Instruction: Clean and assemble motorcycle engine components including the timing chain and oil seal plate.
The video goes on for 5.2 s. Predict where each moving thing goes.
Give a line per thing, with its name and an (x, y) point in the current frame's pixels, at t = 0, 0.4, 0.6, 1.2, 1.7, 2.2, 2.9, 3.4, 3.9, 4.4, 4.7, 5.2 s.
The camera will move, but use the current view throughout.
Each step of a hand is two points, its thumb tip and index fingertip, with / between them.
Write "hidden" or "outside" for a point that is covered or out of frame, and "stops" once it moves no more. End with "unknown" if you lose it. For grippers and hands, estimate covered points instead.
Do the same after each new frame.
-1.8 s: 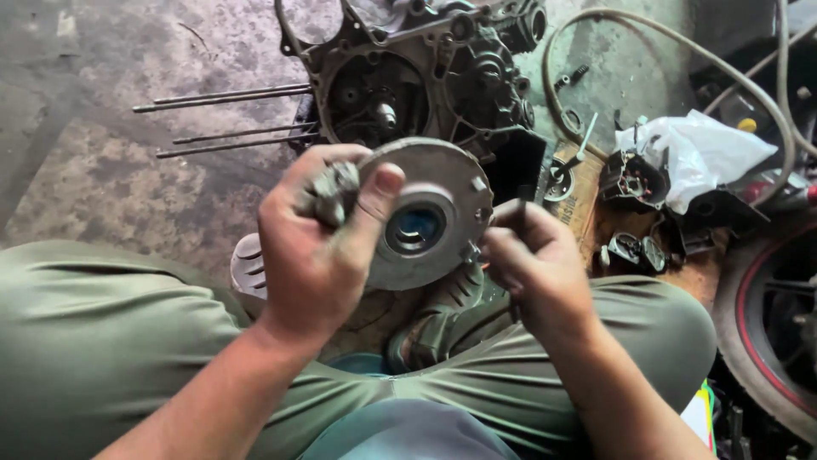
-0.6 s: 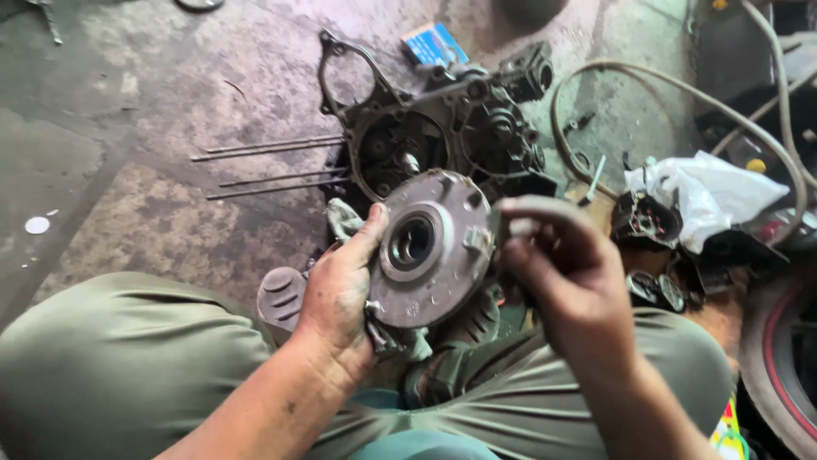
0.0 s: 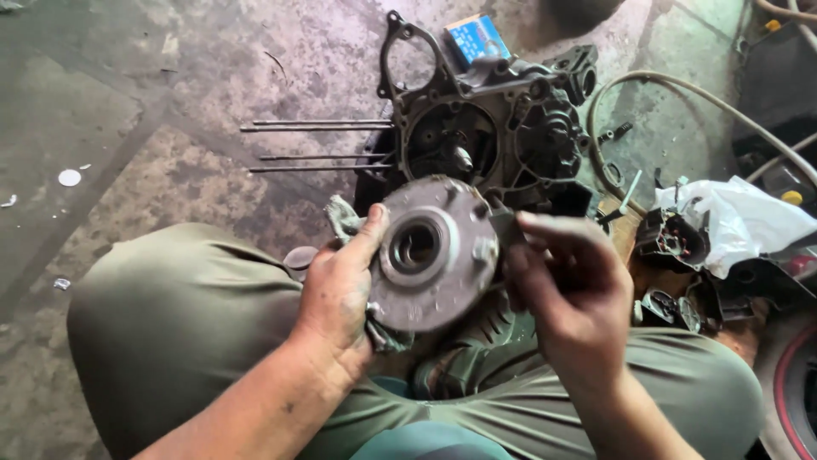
round metal oil seal plate: (425, 253) (422, 244) (423, 247) (432, 237) (432, 235) (435, 235) (433, 233) (432, 235) (430, 234) (431, 239) (437, 246) (436, 266)
dirty gray rag: (388, 335) (384, 329) (386, 332) (394, 320) (392, 315) (398, 313) (400, 310) (401, 310) (397, 308) (395, 312) (396, 319) (375, 335)
thin metal scraper blade: (508, 230) (496, 235) (500, 238) (498, 237) (476, 285) (473, 284) (466, 290) (472, 288) (489, 273) (504, 267) (519, 262) (532, 267)
left hand: (377, 209)/(406, 221) (369, 209)/(403, 221) (369, 209)/(401, 219) (378, 216)/(414, 229) (380, 227)/(417, 228) (382, 227)/(415, 223) (379, 225)/(406, 218) (380, 226)/(404, 218) (377, 222)/(399, 214) (378, 226)/(401, 219) (384, 229)/(407, 225) (385, 241)/(410, 244)
right hand: (518, 255)/(525, 221) (490, 288)/(498, 255) (506, 268)/(519, 234) (494, 282)/(506, 245) (497, 292)/(495, 277) (502, 297)/(479, 281) (504, 311)/(469, 286) (517, 309)/(474, 279) (526, 277)/(498, 261) (546, 276)/(515, 253) (549, 272)/(532, 246) (562, 274)/(549, 254)

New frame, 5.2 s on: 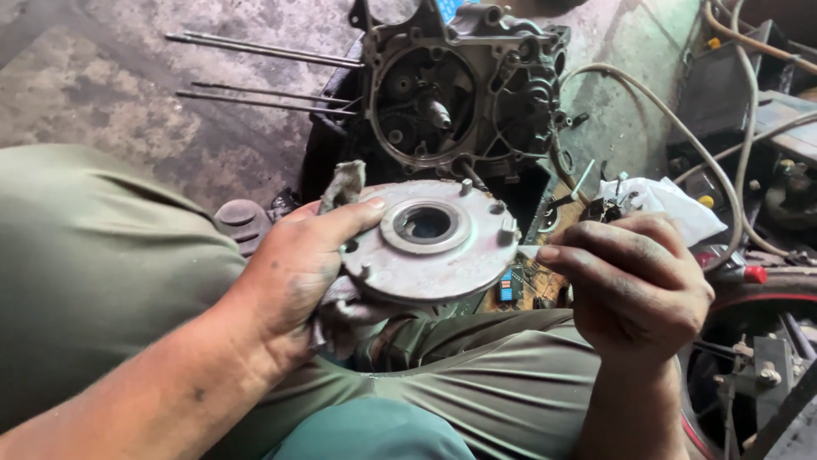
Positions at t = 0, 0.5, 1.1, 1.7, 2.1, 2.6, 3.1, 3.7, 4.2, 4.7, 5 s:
round metal oil seal plate: (428, 239) (431, 300) (427, 273) (420, 276) (419, 278) (409, 277) (417, 262) (410, 240) (415, 232) (417, 221) (417, 217)
dirty gray rag: (347, 313) (317, 342) (331, 345) (322, 349) (324, 348) (318, 348) (341, 329) (339, 312) (344, 304) (350, 299) (350, 300)
thin metal scraper blade: (532, 253) (537, 259) (577, 316) (561, 301) (546, 299) (522, 298) (493, 312) (499, 291) (480, 275) (491, 249) (489, 243)
left hand: (371, 203)/(400, 211) (389, 226)/(433, 225) (396, 222)/(440, 223) (391, 223)/(435, 226) (391, 223)/(433, 225) (372, 224)/(406, 228) (378, 216)/(412, 223) (363, 205)/(397, 206) (362, 202)/(390, 212) stops
right hand: (562, 265)/(555, 240) (557, 262)/(563, 248) (601, 324)/(613, 311) (596, 312)/(594, 296) (579, 303)/(577, 292) (552, 304)/(541, 287) (493, 325)/(511, 301) (523, 307)/(522, 290) (493, 277)/(499, 271) (492, 264)/(491, 268) (479, 278)/(487, 258)

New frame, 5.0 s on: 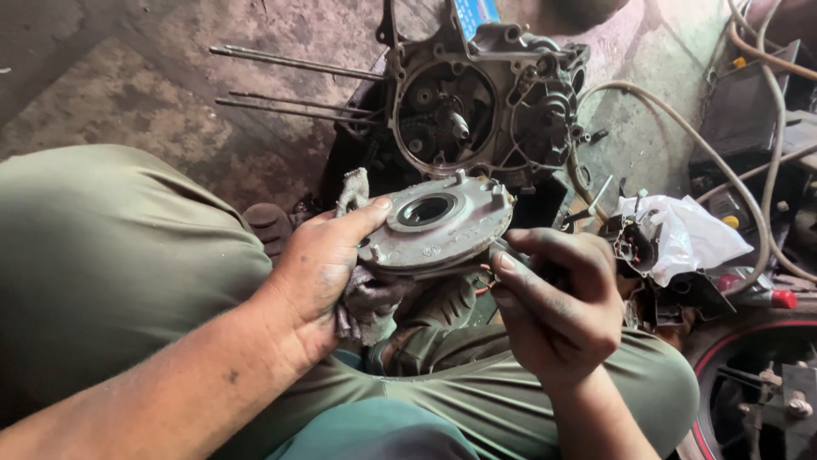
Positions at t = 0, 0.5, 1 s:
thin metal scraper blade: (504, 249) (503, 244) (528, 249)
right hand: (493, 282)/(502, 262) (509, 261)/(520, 235) (563, 250)/(567, 227)

